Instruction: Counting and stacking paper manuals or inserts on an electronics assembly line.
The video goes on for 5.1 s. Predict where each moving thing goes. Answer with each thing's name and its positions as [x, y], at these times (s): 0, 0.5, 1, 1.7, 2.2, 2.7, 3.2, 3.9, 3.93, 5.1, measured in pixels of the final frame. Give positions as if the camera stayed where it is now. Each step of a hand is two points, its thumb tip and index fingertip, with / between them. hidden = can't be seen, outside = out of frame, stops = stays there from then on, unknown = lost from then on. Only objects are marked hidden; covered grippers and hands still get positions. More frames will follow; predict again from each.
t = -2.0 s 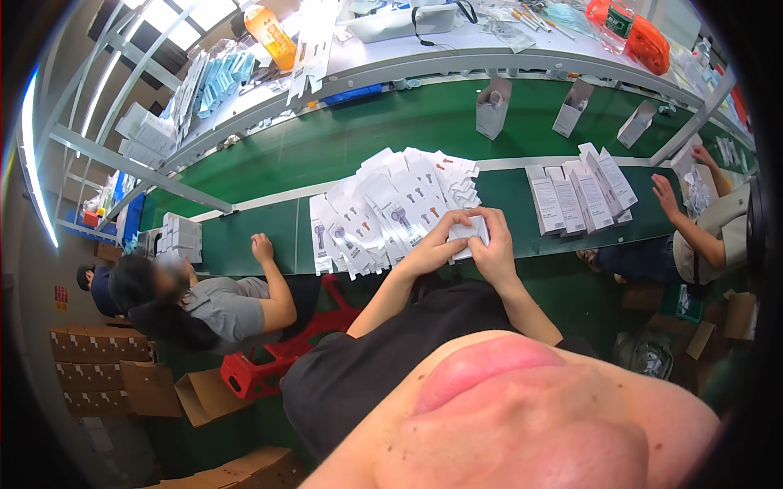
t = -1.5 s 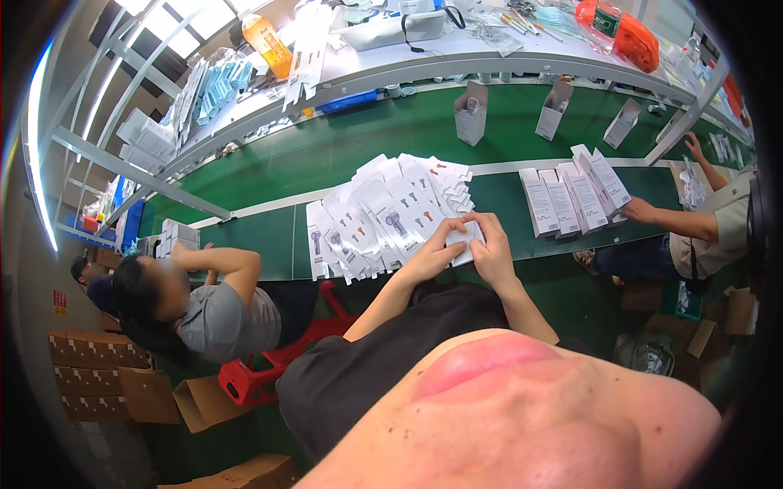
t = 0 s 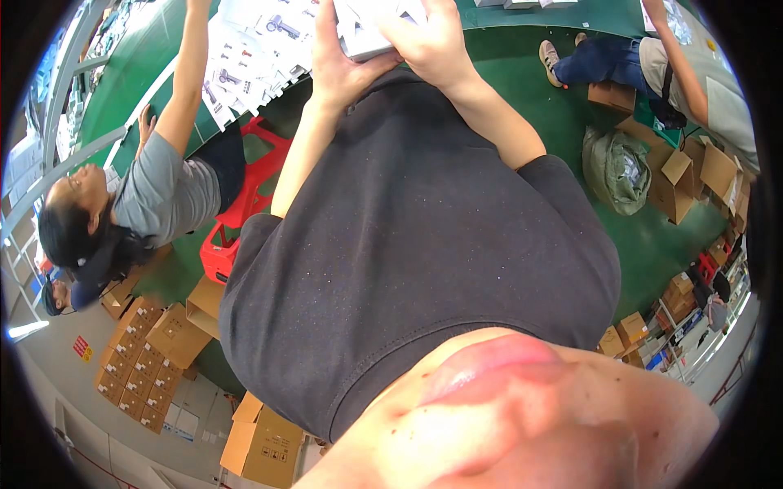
white printed product carton: [373, 27] [374, 29] [370, 32] outside outside outside stops
white printed product carton: hidden hidden hidden hidden [287, 23] outside [330, 34] [369, 20] [366, 22] [368, 45]
left hand: [399, 51]/outside [390, 45]/[348, 3] [367, 41]/[337, 13] [324, 61]/[321, 41] [320, 67]/[317, 50] [314, 57]/[323, 21] [320, 47]/[320, 21] [353, 44]/[351, 19] [354, 44]/[354, 18] [361, 52]/outside
right hand: [386, 24]/outside [386, 38]/outside [351, 59]/[359, 6] [497, 4]/outside [537, 5]/[546, 1] [420, 7]/outside [355, 67]/outside [376, 65]/outside [375, 66]/outside [375, 33]/outside

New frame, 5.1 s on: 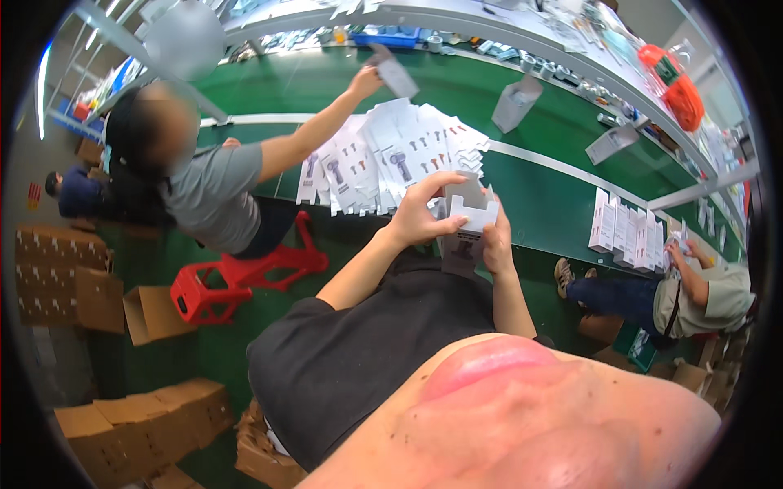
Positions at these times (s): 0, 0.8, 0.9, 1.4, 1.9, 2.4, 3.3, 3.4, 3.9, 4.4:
white printed product carton: [469, 226] [499, 222] [504, 223] [495, 224] [587, 228] [588, 203] stops
white printed product carton: hidden hidden hidden hidden [401, 166] [461, 184] [460, 178] [463, 171] [477, 191] [479, 190]
left hand: [462, 228]/[466, 181] [483, 217]/[500, 201] [483, 221]/[496, 214] [459, 239]/[478, 192] [404, 209]/[412, 183] [429, 201]/[432, 182] [436, 193]/[443, 135] [454, 196]/[444, 131] [454, 192]/[464, 171] [453, 200]/[457, 196]
right hand: [478, 221]/[478, 187] [501, 219]/[506, 192] [502, 225]/[509, 195] [472, 233]/[495, 201] [576, 244]/[592, 235] [467, 216]/[496, 183] [447, 213]/[479, 158] [455, 203]/[479, 155] [475, 198]/[476, 169] [470, 204]/[468, 173]

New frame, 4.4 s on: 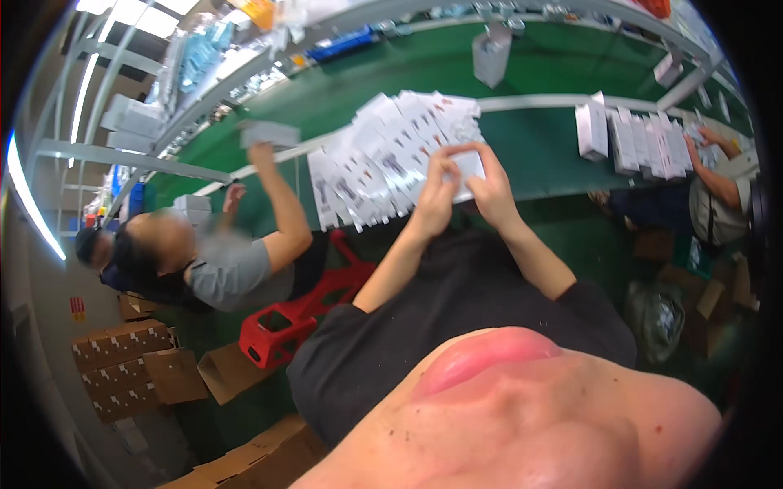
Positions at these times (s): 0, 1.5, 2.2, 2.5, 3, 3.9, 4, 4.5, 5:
white printed product carton: [465, 175] [580, 125] [600, 143] stops
white printed product carton: hidden [399, 157] [407, 151] [471, 163] [457, 185] [482, 178] [485, 178] [508, 196] [578, 169]
left hand: [457, 182]/[460, 177] [431, 207]/[424, 194] [408, 202]/[413, 173] [430, 208]/[442, 176] [433, 203]/[431, 153] [470, 179]/[477, 152] [474, 183]/[482, 168] [489, 219]/[479, 171] [430, 202]/[426, 167]
right hand: [475, 181]/[461, 151] [574, 135]/[591, 129] [492, 190]/[497, 167] [455, 184]/[468, 135] [470, 209]/[472, 156] [488, 178]/[482, 149] [490, 182]/[482, 152] [489, 203]/[496, 170] [568, 170]/[574, 167]

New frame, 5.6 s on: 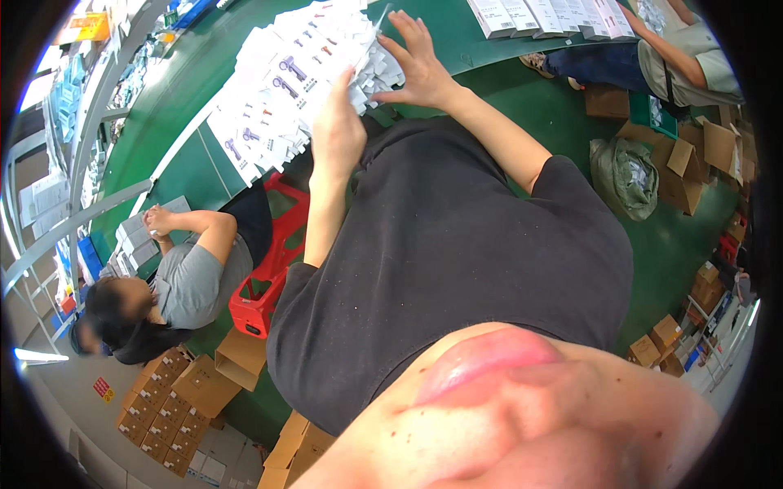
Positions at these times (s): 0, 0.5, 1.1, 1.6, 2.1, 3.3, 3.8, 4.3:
white printed product carton: [365, 55] [346, 93] [345, 57] [357, 76] [367, 64] [464, 29] [483, 28] [483, 28]
left hand: [347, 105]/[344, 74] [326, 90]/[302, 61] [372, 66]/[320, 40] [356, 67]/[352, 39] [370, 79]/[374, 51] [320, 230]/[334, 208] [313, 351]/[345, 392] [290, 372]/[336, 428]
right hand: [380, 83]/[378, 37] [368, 115]/[354, 68] [370, 58]/[355, 27] [375, 67]/[349, 44] [396, 66]/[374, 40] [464, 38]/[467, 19] [419, 75]/[433, 47] unknown

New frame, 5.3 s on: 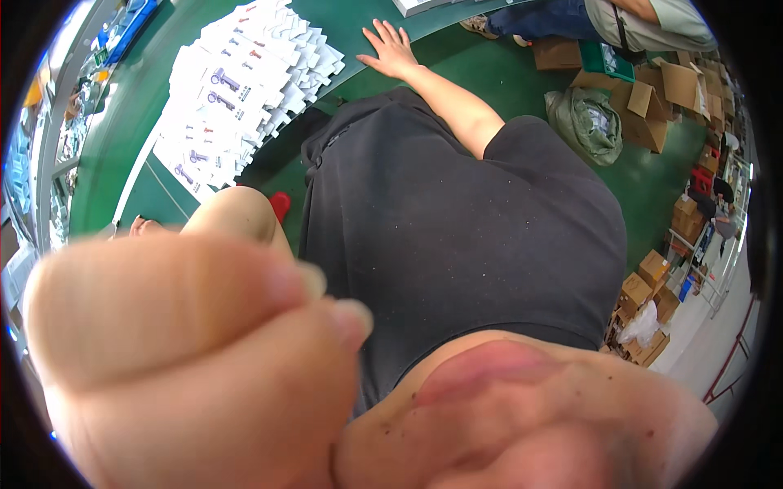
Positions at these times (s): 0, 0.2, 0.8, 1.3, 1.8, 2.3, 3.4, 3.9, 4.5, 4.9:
white printed product carton: [416, 6] [416, 6] [416, 6] [416, 6] [416, 6] [416, 6] outside outside stops
white printed product carton: hidden hidden hidden hidden hidden hidden [220, 72] [225, 72] [324, 85] [327, 90]
left hand: [282, 447]/[330, 481] [253, 444]/[298, 479] [356, 250]/[409, 205] [398, 171]/[421, 142] [417, 159]/[431, 127] [178, 72]/[172, 55] [289, 90]/[248, 77] [262, 106]/[238, 92] [321, 117]/[320, 76] [297, 93]/[268, 57]

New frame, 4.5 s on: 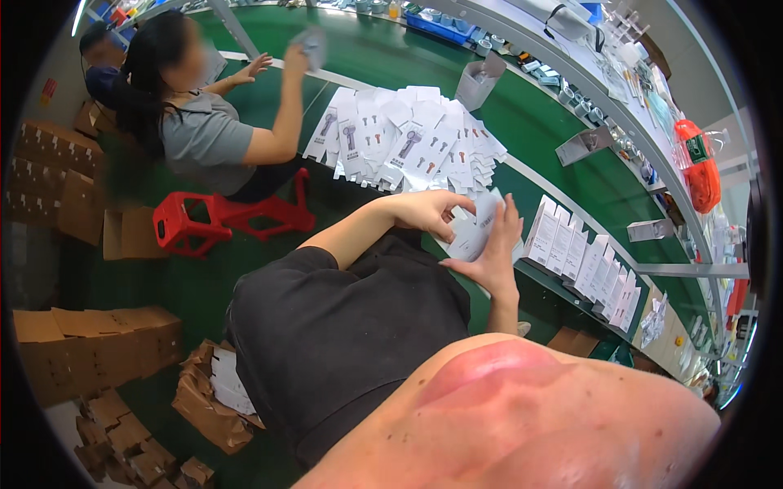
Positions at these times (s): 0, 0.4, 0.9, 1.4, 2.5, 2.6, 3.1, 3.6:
white printed product carton: [475, 226] [472, 230] [498, 188] [484, 188] [533, 243] [531, 233] [528, 217] [520, 211]
white printed product carton: hidden hidden hidden hidden [416, 143] [416, 143] [421, 139] [459, 193]
left hand: [446, 234]/[471, 218] [460, 210]/[472, 174] [477, 183]/[499, 144] [471, 185]/[487, 177] [393, 189]/[402, 157] [397, 190]/[406, 159] [397, 183]/[401, 164] [447, 169]/[457, 164]
right hand: [446, 254]/[497, 200] [448, 235]/[497, 201] [496, 188]/[508, 163] [490, 195]/[499, 165] [522, 240]/[544, 235] [520, 233]/[545, 228] [503, 239]/[528, 243] [435, 208]/[497, 160]

